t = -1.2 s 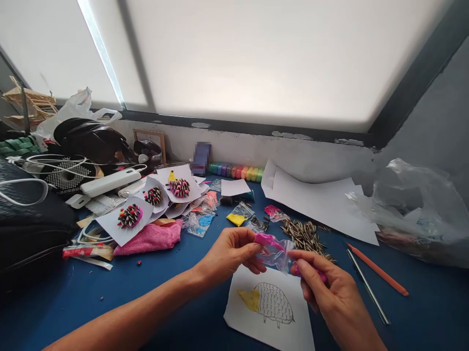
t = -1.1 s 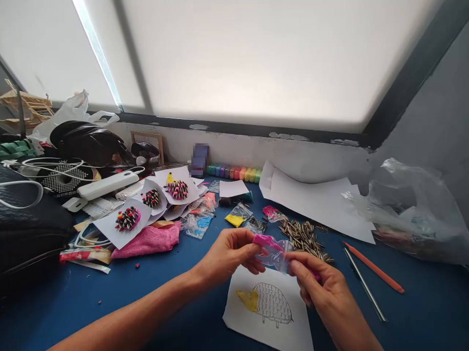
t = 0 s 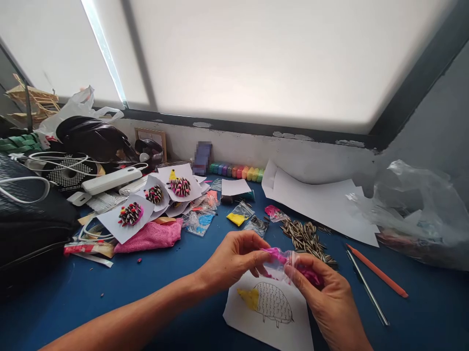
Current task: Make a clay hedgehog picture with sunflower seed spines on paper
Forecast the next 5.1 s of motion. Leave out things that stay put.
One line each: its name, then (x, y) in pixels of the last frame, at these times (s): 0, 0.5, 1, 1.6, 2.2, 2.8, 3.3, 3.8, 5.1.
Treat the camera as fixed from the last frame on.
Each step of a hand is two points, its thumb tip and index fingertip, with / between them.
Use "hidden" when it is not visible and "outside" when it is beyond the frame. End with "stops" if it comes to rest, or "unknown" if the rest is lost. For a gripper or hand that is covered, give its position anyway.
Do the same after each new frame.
small clear bag with magenta clay bits: (279, 262) (278, 270) (274, 268) (275, 268) (277, 266) (273, 252) (273, 252) (274, 258) (273, 275)
magenta clay lump: (311, 277) (306, 280) (306, 281) (304, 283) (303, 283) (316, 275) (318, 279) (313, 280) (309, 290)
left hand: (283, 255)/(272, 255) (281, 265)/(277, 272) (279, 260)/(265, 266) (280, 261)/(267, 260) (284, 267)/(273, 264) (263, 241)/(260, 242) (263, 246)/(262, 245) (262, 255)/(263, 255) (273, 268)/(268, 271)
right hand: (283, 267)/(283, 268) (278, 269)/(274, 259) (274, 272)/(275, 268) (275, 269)/(276, 271) (274, 270)/(272, 266) (293, 256)/(289, 268) (290, 257)/(286, 257) (286, 260)/(281, 268) (276, 273)/(270, 267)

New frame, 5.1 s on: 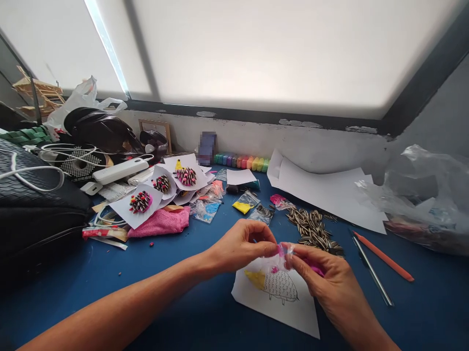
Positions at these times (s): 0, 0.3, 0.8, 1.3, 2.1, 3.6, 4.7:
small clear bag with magenta clay bits: (281, 257) (277, 261) (279, 261) (276, 258) (280, 257) (289, 252) (280, 240)
magenta clay lump: (317, 271) (312, 277) (312, 272) (309, 272) (308, 272) (321, 276) (324, 254)
left hand: (281, 251)/(275, 254) (280, 259)/(273, 258) (282, 253)/(276, 257) (279, 247)/(276, 246) (291, 256)/(274, 255) (291, 240)/(282, 249) (284, 231)/(271, 238)
right hand: (284, 255)/(277, 251) (279, 260)/(270, 253) (282, 256)/(279, 264) (281, 256)/(273, 252) (278, 257)/(271, 253) (287, 259)/(283, 252) (300, 245)/(296, 248)

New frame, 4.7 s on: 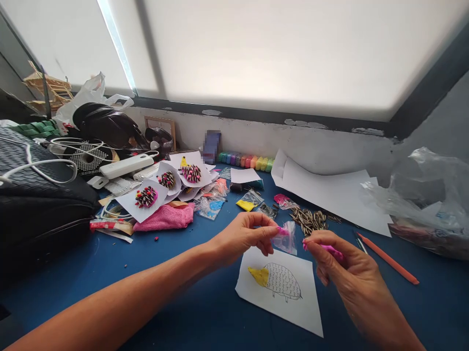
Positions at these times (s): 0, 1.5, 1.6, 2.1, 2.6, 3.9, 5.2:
small clear bag with magenta clay bits: (286, 238) (287, 253) (290, 253) (289, 250) (285, 248) (288, 251) (274, 257)
magenta clay lump: (331, 253) (313, 267) (314, 266) (318, 263) (313, 265) (322, 267) (312, 276)
left hand: (291, 229)/(276, 236) (301, 269)/(291, 258) (301, 260)/(291, 260) (299, 245)/(290, 256) (300, 245)/(288, 247) (302, 264)/(301, 239) (297, 250)/(291, 239)
right hand: (307, 242)/(302, 246) (282, 259)/(289, 263) (282, 257)/(289, 262) (291, 246)/(293, 263) (288, 247)/(283, 256) (291, 253)/(301, 264) (283, 262)/(286, 269)

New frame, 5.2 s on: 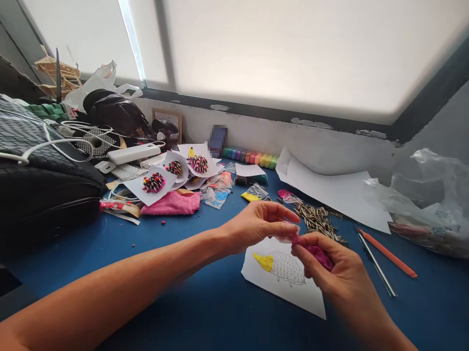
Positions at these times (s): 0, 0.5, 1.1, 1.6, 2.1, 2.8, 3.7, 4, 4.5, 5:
small clear bag with magenta clay bits: (289, 233) (289, 236) (298, 236) (288, 229) hidden hidden (208, 200) stops
magenta clay lump: (320, 256) (326, 250) (331, 249) (323, 258) (311, 251) (297, 244) (292, 256) (294, 263) (295, 264) (317, 246)
left hand: (307, 232)/(300, 224) (296, 229)/(303, 221) (302, 244)/(305, 224) (292, 234)/(292, 223) (241, 192)/(250, 199) (225, 211)/(233, 216) (307, 265)/(307, 247) (297, 259)/(295, 270) (304, 272)/(297, 256) (286, 215)/(286, 217)
right hand: (293, 243)/(294, 252) (298, 235)/(297, 237) (305, 230)/(300, 229) (311, 237)/(310, 241) (314, 231)/(332, 265) (294, 243)/(289, 230) (292, 257)/(286, 257) (291, 265)/(286, 260) (287, 270)/(287, 275) (318, 247)/(307, 257)

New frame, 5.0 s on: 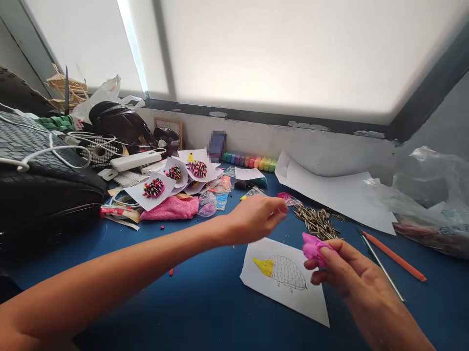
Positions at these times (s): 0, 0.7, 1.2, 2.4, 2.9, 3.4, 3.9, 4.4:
magenta clay lump: (315, 249) (326, 268) (349, 244) hidden (342, 267) (332, 269) (338, 264) (340, 266)
small clear bag of deep pink clay: (287, 198) (287, 189) (289, 238) (295, 233) (290, 242) (293, 247) (297, 237) (291, 239)
left hand: (284, 218)/(285, 220) (284, 185)/(287, 182) (294, 223)/(308, 224) (292, 226)/(293, 228) (298, 228)/(290, 238) (300, 241)/(295, 238) (296, 234)/(294, 236) (301, 228)/(295, 235)
right hand: (316, 248)/(307, 260) (319, 241)/(307, 253) (306, 229)/(303, 230) (313, 242)/(315, 252) (304, 251)/(303, 250) (295, 246)/(292, 264) (302, 245)/(312, 251) (302, 245)/(296, 241)

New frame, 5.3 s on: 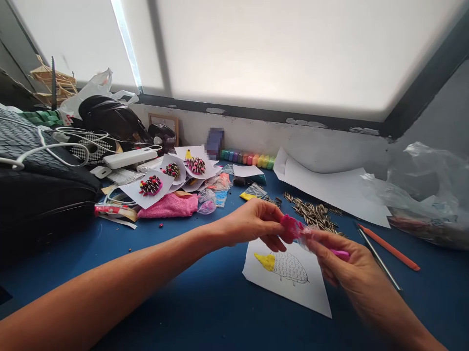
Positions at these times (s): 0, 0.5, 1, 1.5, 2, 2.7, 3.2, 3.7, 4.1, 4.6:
magenta clay lump: (339, 254) (344, 253) (340, 255) (336, 256) (334, 258) (340, 256) (332, 263) (334, 263) (335, 263) (323, 263)
small clear bag of deep pink clay: (295, 230) (299, 232) (300, 236) (297, 242) (296, 239) (296, 241) (293, 247) (299, 244) (305, 243) (305, 245)
left hand: (298, 231)/(290, 232) (299, 230)/(294, 238) (301, 225)/(294, 249) (293, 248)/(292, 246) (297, 233)/(283, 242) (295, 232)/(286, 242) (288, 243)/(287, 259) (311, 240)/(294, 247) (317, 247)/(298, 247) (322, 251)/(299, 247)
right hand: (306, 237)/(296, 237) (308, 238)/(297, 235) (303, 239)/(295, 236) (304, 237)/(302, 248) (298, 242)/(290, 238) (303, 239)/(302, 251) (291, 247)/(287, 238) (297, 249)/(291, 237) (298, 248)/(292, 242) (296, 250)/(293, 253)

